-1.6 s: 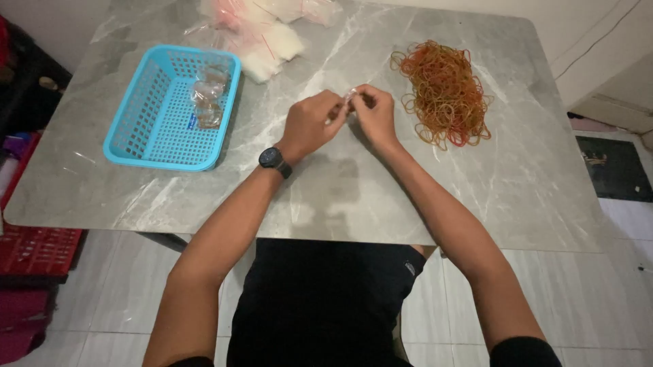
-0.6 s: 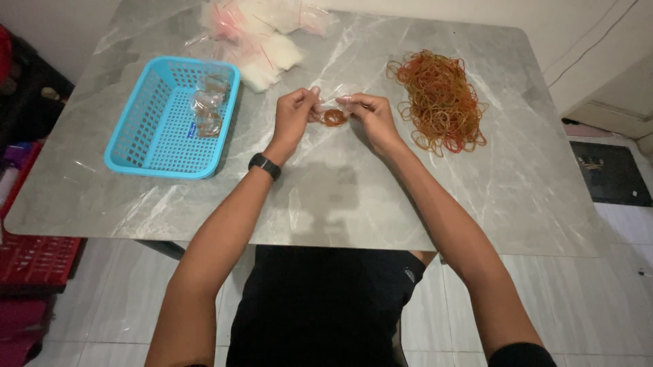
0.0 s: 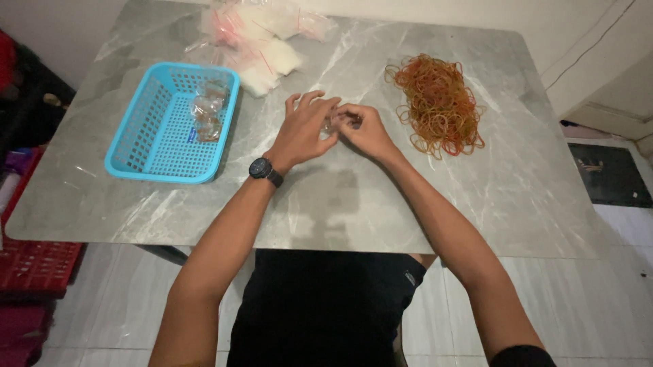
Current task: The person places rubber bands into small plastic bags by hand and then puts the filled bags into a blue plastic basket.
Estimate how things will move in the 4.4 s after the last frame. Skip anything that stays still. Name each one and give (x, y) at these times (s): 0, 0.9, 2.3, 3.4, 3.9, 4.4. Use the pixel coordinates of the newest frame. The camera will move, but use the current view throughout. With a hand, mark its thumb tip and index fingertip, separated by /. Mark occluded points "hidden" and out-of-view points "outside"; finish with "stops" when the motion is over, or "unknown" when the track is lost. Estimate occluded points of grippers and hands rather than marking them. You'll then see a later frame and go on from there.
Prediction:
small clear plastic zip bag: (333, 121) (329, 113) (315, 111) (333, 114) (327, 112) (338, 112)
left hand: (336, 136)/(341, 101) (334, 120)/(330, 99) (321, 117)/(319, 99) (330, 128)/(337, 106) (328, 121)/(331, 97) (335, 133)/(349, 110)
right hand: (338, 124)/(330, 114) (345, 106)/(344, 106) (341, 125)/(343, 122) (331, 128)/(330, 129) (335, 118)/(332, 106) (329, 127)/(328, 130)

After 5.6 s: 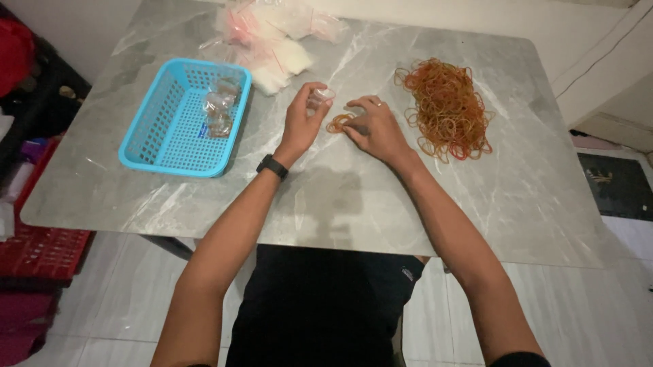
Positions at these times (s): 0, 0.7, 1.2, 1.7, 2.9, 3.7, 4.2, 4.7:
small clear plastic zip bag: (320, 100) (322, 104) (323, 103) (336, 111) stops
orange rubber band: hidden (344, 124) (349, 114) (349, 104) (340, 114) (337, 111) hidden hidden
left hand: (330, 101)/(326, 86) (331, 110)/(328, 89) (330, 113)/(329, 90) (335, 122)/(344, 98) (339, 122)/(344, 101) (338, 118)/(341, 99) (343, 122)/(342, 103) (344, 126)/(346, 101)
right hand: (344, 127)/(345, 126) (348, 122)/(350, 121) (353, 111)/(353, 110) (355, 105)/(354, 105) (343, 120)/(342, 113) (347, 117)/(343, 108) (345, 115)/(345, 115) (349, 111)/(347, 117)

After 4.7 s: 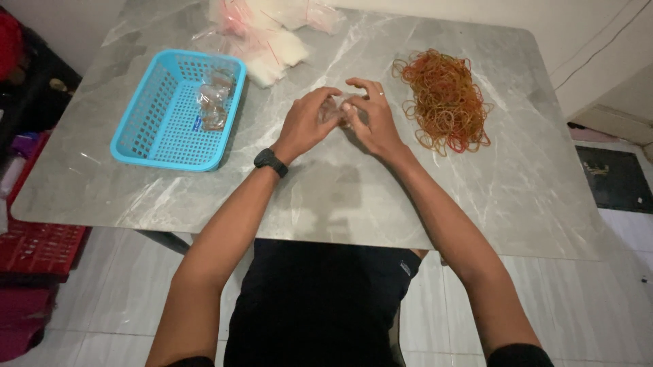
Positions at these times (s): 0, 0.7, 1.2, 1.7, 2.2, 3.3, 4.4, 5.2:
small clear plastic zip bag: (334, 107) (339, 108) (325, 98) (316, 95) (325, 102) (339, 112) (337, 113) (341, 110)
orange rubber band: hidden hidden hidden (340, 116) (350, 94) (338, 112) (336, 115) hidden
left hand: (340, 120)/(343, 94) (343, 121)/(343, 95) (335, 107)/(331, 84) (329, 103)/(321, 80) (327, 110)/(333, 85) (395, 232)/(401, 216) (426, 362)/outside (341, 129)/(347, 103)
right hand: (346, 104)/(344, 111) (349, 110)/(340, 100) (356, 101)/(352, 91) (346, 118)/(343, 113) (355, 95)/(354, 90) (344, 112)/(336, 122) (336, 122)/(332, 123) (337, 116)/(339, 126)

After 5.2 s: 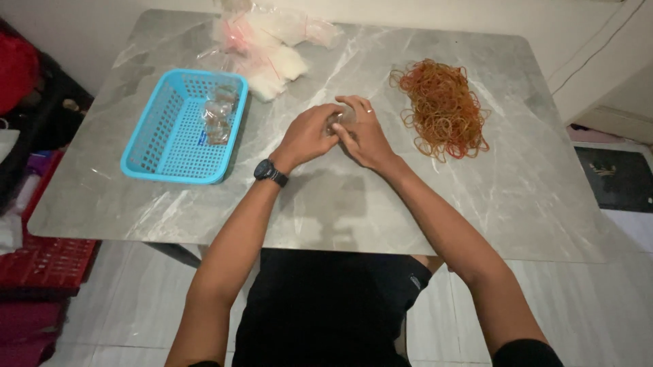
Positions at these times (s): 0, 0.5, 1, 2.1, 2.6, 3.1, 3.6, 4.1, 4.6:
small clear plastic zip bag: (338, 119) (336, 120) (322, 114) (320, 115) (332, 121) (336, 120) (334, 119) (317, 106) (318, 110)
left hand: (338, 138)/(343, 113) (339, 132)/(338, 109) (334, 120)/(328, 103) (325, 121)/(326, 100) (334, 131)/(339, 107) (335, 132)/(339, 111) (335, 128)/(336, 107) (326, 112)/(320, 99) (326, 114)/(321, 103)
right hand: (334, 125)/(336, 135) (348, 112)/(342, 118) (347, 147)/(350, 128) (349, 119)/(353, 119) (344, 121)/(347, 121) (339, 122)/(336, 133) (341, 122)/(334, 129) (356, 125)/(346, 111) (351, 128)/(350, 127)

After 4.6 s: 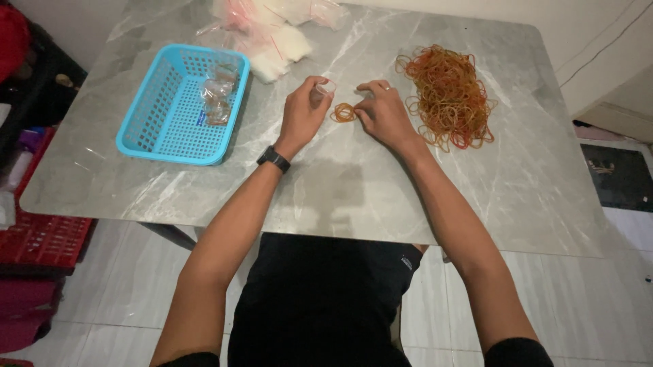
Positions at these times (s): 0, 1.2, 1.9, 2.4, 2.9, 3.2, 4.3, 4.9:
small clear plastic zip bag: (322, 91) (343, 105) (345, 105) (334, 96) (327, 92) (326, 92) (337, 102) (338, 102)
left hand: (331, 95)/(326, 83) (339, 113)/(344, 97) (343, 118)/(348, 102) (335, 102)/(334, 83) (334, 97)/(332, 85) (331, 96)/(329, 81) (336, 114)/(340, 91) (338, 114)/(340, 92)
right hand: (355, 111)/(354, 110) (348, 106)/(348, 106) (341, 109)/(339, 123) (359, 97)/(345, 87) (346, 118)/(346, 110) (346, 119)/(346, 116) (339, 119)/(335, 112) (337, 110)/(338, 107)

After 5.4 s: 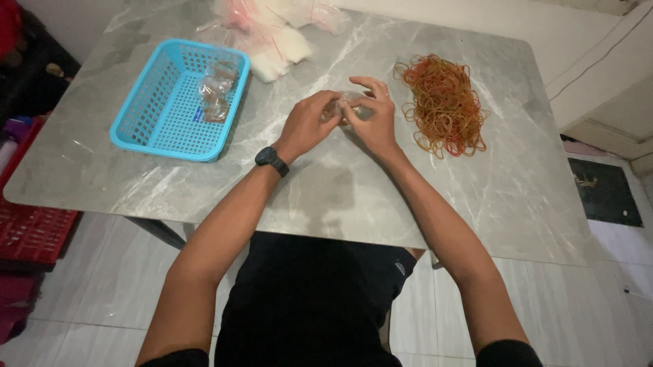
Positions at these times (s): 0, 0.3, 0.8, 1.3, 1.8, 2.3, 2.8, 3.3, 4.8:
small clear plastic zip bag: (340, 106) (338, 108) (338, 110) (332, 102) (329, 102) (326, 101) (336, 110) stops
orange rubber band: hidden hidden hidden hidden (346, 114) (352, 96) (341, 107) (339, 112) hidden
left hand: (341, 118)/(344, 97) (338, 117)/(341, 96) (340, 120)/(346, 102) (336, 111)/(334, 92) (334, 108)/(331, 90) (328, 111)/(327, 94) (338, 117)/(340, 99) stops
right hand: (342, 103)/(345, 109) (340, 106)/(345, 102) (345, 106)/(338, 122) (361, 97)/(359, 93) (355, 118)/(354, 112) (365, 98)/(364, 96) (346, 110)/(345, 107) (342, 114)/(339, 118) (366, 89)/(343, 105)

